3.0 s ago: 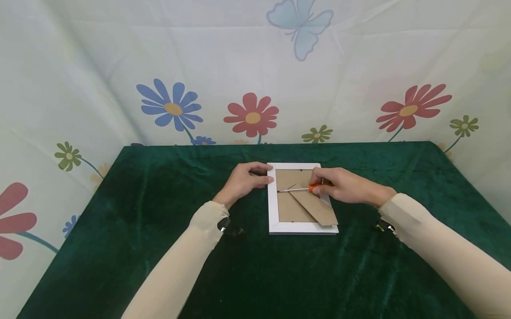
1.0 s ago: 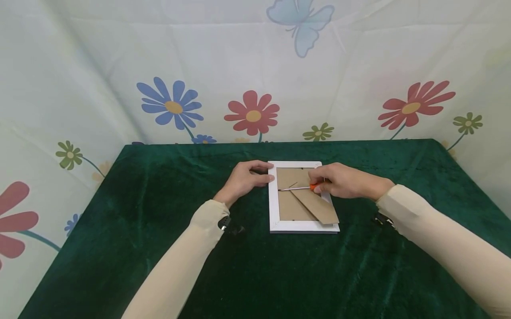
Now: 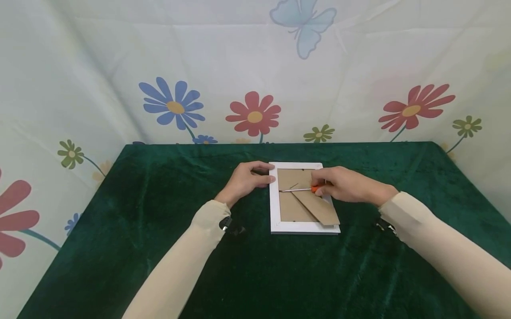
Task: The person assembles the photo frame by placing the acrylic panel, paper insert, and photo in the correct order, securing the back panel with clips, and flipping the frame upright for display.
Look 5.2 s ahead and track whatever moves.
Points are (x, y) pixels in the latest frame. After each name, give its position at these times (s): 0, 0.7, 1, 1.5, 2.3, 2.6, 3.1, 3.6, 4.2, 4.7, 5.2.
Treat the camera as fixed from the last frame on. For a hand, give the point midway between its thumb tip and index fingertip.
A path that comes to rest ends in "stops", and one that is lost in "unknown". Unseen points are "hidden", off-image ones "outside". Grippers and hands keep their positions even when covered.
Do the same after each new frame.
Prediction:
orange-handled screwdriver: (311, 189) (312, 189) (315, 190) (319, 196) (327, 206) (329, 210) (328, 215) stops
right hand: (308, 192) (309, 191) (311, 193) (316, 197) (324, 205) (324, 209) (324, 213) stops

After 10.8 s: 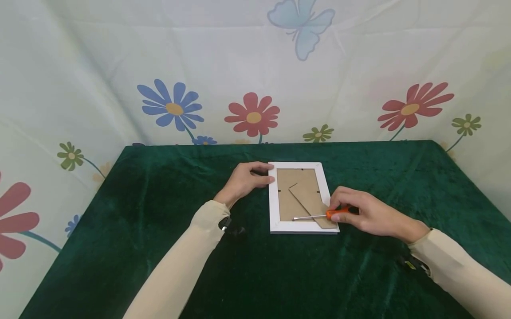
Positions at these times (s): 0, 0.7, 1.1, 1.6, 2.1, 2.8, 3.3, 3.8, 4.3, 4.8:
orange-handled screwdriver: (326, 214) (327, 214) (327, 214) (326, 214) (324, 214) (325, 214) (326, 214) (325, 200) (322, 180) (321, 163)
right hand: (323, 215) (323, 215) (323, 215) (322, 215) (322, 214) (322, 214) (323, 214) (322, 201) (320, 182) (320, 168)

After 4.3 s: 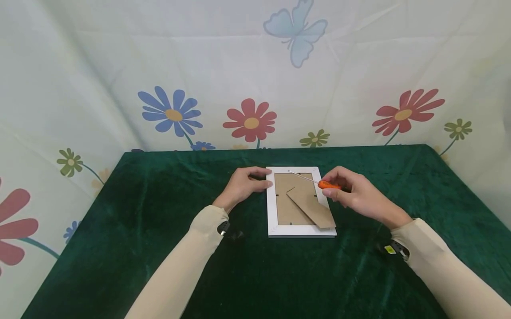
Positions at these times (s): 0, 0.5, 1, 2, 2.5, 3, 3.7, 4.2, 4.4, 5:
orange-handled screwdriver: (319, 183) (318, 167) (319, 156) (324, 150) (325, 150) (326, 154) (328, 157) stops
right hand: (317, 186) (317, 171) (318, 161) (323, 154) (322, 154) (323, 156) (326, 159) (327, 159) (327, 157) (320, 160)

